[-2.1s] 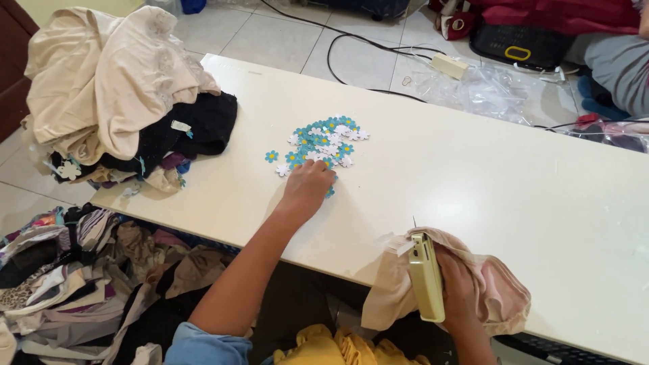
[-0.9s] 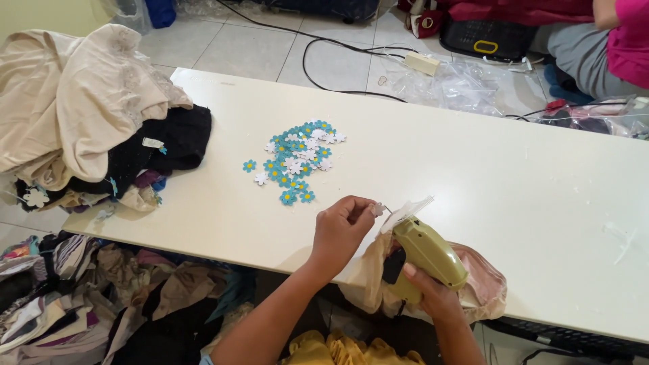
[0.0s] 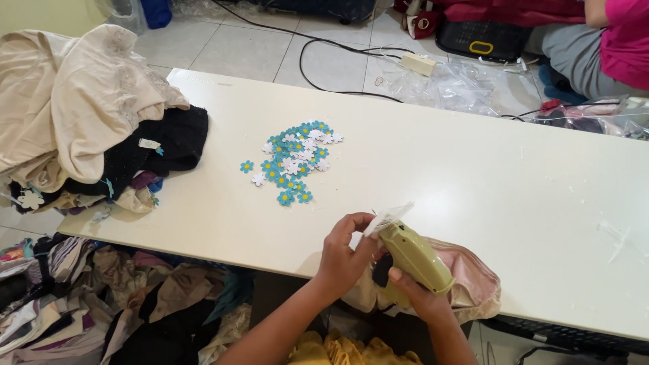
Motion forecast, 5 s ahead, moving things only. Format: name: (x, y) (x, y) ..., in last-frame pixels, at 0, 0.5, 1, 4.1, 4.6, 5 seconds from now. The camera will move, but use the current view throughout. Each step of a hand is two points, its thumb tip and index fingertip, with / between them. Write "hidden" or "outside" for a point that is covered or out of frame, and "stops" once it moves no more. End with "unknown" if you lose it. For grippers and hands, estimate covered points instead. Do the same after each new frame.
cream underwear with pink lining: (442, 280) (441, 282) (441, 282) (67, 141) stops
two-tone taupe underwear: hidden hidden hidden (158, 292) (158, 292) (172, 284)
left hand: (373, 235)/(372, 220) (370, 235)/(371, 225) (373, 238)/(371, 228) (77, 256)/(77, 251) (159, 313)/(149, 306) (195, 298)/(187, 289)
right hand: (391, 269)/(389, 241) (385, 270)/(384, 251) (386, 271)/(383, 254) unknown

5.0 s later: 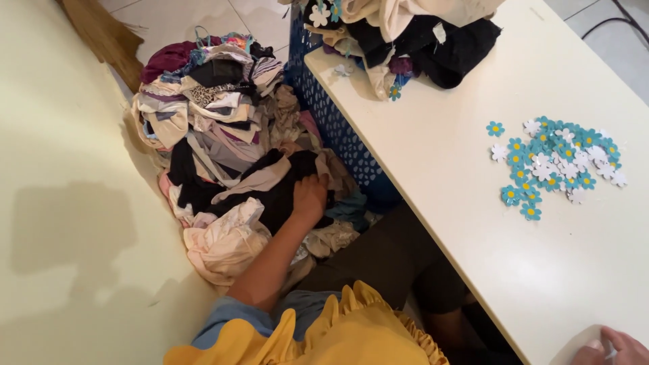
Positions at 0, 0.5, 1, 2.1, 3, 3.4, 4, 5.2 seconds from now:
two-tone taupe underwear: (333, 174) (356, 180) (545, 359) outside outside outside outside outside
left hand: (323, 191)/(324, 179) (338, 155)/(340, 158) (603, 348)/(616, 346) outside (558, 334)/(554, 327) outside/(562, 351) outside (516, 318)/(532, 299)

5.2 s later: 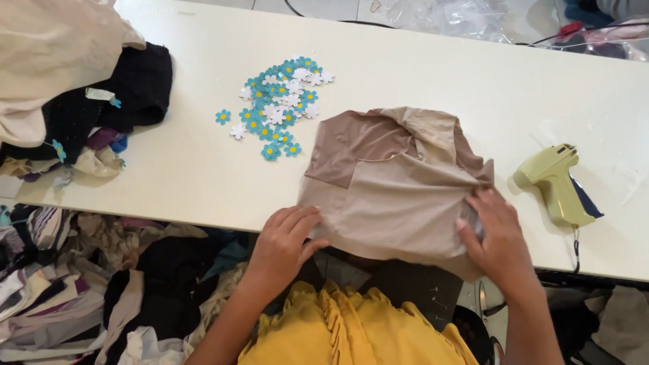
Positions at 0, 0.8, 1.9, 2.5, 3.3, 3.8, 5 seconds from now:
olive-green tagging gun: (557, 182) (557, 182) (557, 182) (557, 182) (557, 182) (557, 182) (423, 249)
two-tone taupe underwear: (399, 185) (413, 177) (422, 179) (423, 180) (421, 178) (421, 180) (421, 173)
left hand: (329, 241)/(322, 221) (342, 236)/(339, 232) (360, 236)/(363, 237) (352, 228)/(362, 223) (342, 217)/(354, 213) (344, 218)/(352, 207) (344, 191)/(346, 203)
right hand: (461, 223)/(466, 197) (378, 236)/(379, 225) (375, 229)/(387, 231) (372, 229)/(377, 222) (373, 225)/(375, 215) (449, 270)/(450, 264) (418, 278)/(390, 236)

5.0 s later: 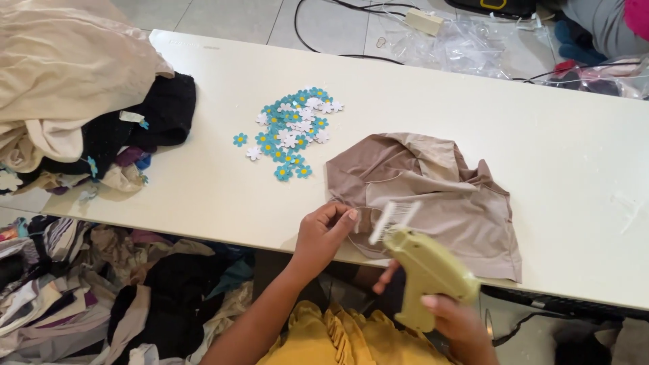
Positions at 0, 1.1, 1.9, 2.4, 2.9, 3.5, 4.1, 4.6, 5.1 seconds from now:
olive-green tagging gun: (429, 270) (411, 262) (412, 264) (398, 266) (389, 258) stops
two-tone taupe underwear: (426, 198) (427, 201) (415, 208) (416, 215) (422, 208) stops
blue and white flower tag: hidden hidden hidden hidden hidden hidden (300, 154) (327, 168) (326, 165)
left hand: (353, 212)/(354, 224) (354, 231)/(358, 223) (353, 247)/(355, 243) (356, 255)/(349, 253) (309, 215)/(311, 209) (292, 164)/(294, 155) (294, 150)/(296, 149) (316, 166)/(319, 162) (323, 173)/(324, 162)
right hand: (424, 297)/(397, 257) (404, 287)/(374, 258) (386, 274)/(396, 247) (387, 256)/(400, 239) (395, 247)/(403, 227) stops

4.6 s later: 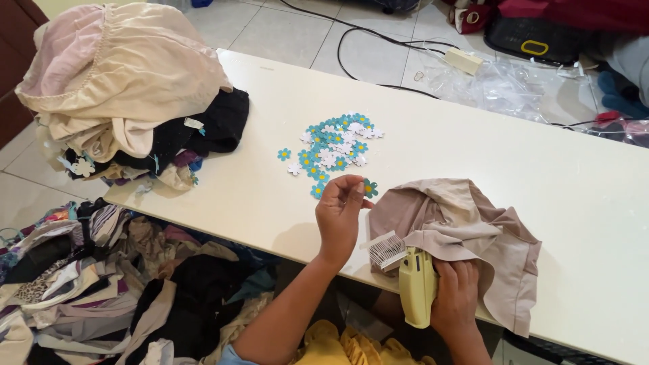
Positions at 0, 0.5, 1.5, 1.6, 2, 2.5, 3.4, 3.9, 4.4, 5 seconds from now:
olive-green tagging gun: (417, 287) (416, 286) (418, 283) (423, 282) (436, 264) (434, 264) (421, 292) (429, 309) (432, 291) (426, 283)
blue and white flower tag: (369, 189) (367, 186) (375, 197) (379, 198) (380, 204) (387, 214) (395, 229) (394, 246) hidden hidden
blue flower tag with yellow center: (370, 190) (369, 185) (340, 191) stops
left hand: (360, 186)/(362, 183) (363, 193)/(365, 183) (372, 203)/(374, 193) (370, 204)/(373, 195) (373, 207)/(375, 199) (376, 215)/(381, 209) (385, 242)/(390, 231) (388, 259)/(392, 254) (386, 244)/(394, 237) (390, 238)/(392, 223)
right hand: (431, 277)/(437, 259) (429, 275)/(438, 257) (425, 274)/(437, 255) (415, 277)/(437, 257) (413, 272)/(419, 243) (414, 274)/(409, 241) (400, 288)/(416, 264) (399, 298)/(406, 274) (401, 290)/(412, 258) (401, 287)/(397, 277)

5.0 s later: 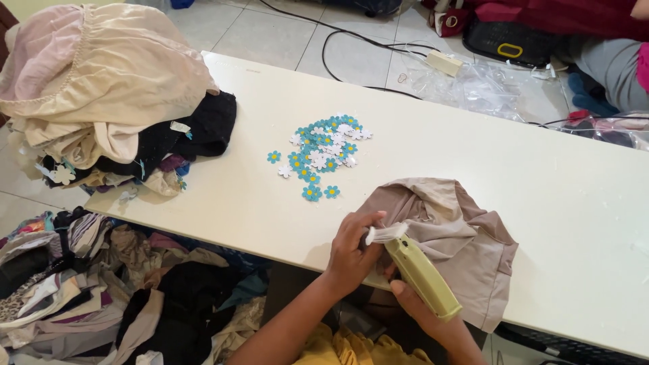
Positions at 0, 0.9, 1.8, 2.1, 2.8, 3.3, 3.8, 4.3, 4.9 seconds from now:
olive-green tagging gun: (421, 276) (569, 232) hidden hidden hidden hidden (574, 245) stops
two-tone taupe underwear: (443, 239) (440, 241) (112, 86) (138, 101) stops
pale pink mesh briefs: hidden hidden hidden hidden (132, 329) (106, 289) (366, 302) (463, 219) (459, 219)
left hand: (383, 234)/(385, 220) (380, 227)/(379, 213) (42, 183)/(17, 175) (135, 264)/(132, 253) (143, 314)/(147, 314) (65, 277)/(80, 279) (364, 254)/(367, 248) (475, 145)/(486, 123) (391, 249)/(389, 224)
right hand: (395, 283)/(391, 273) (560, 248)/(594, 238) unknown

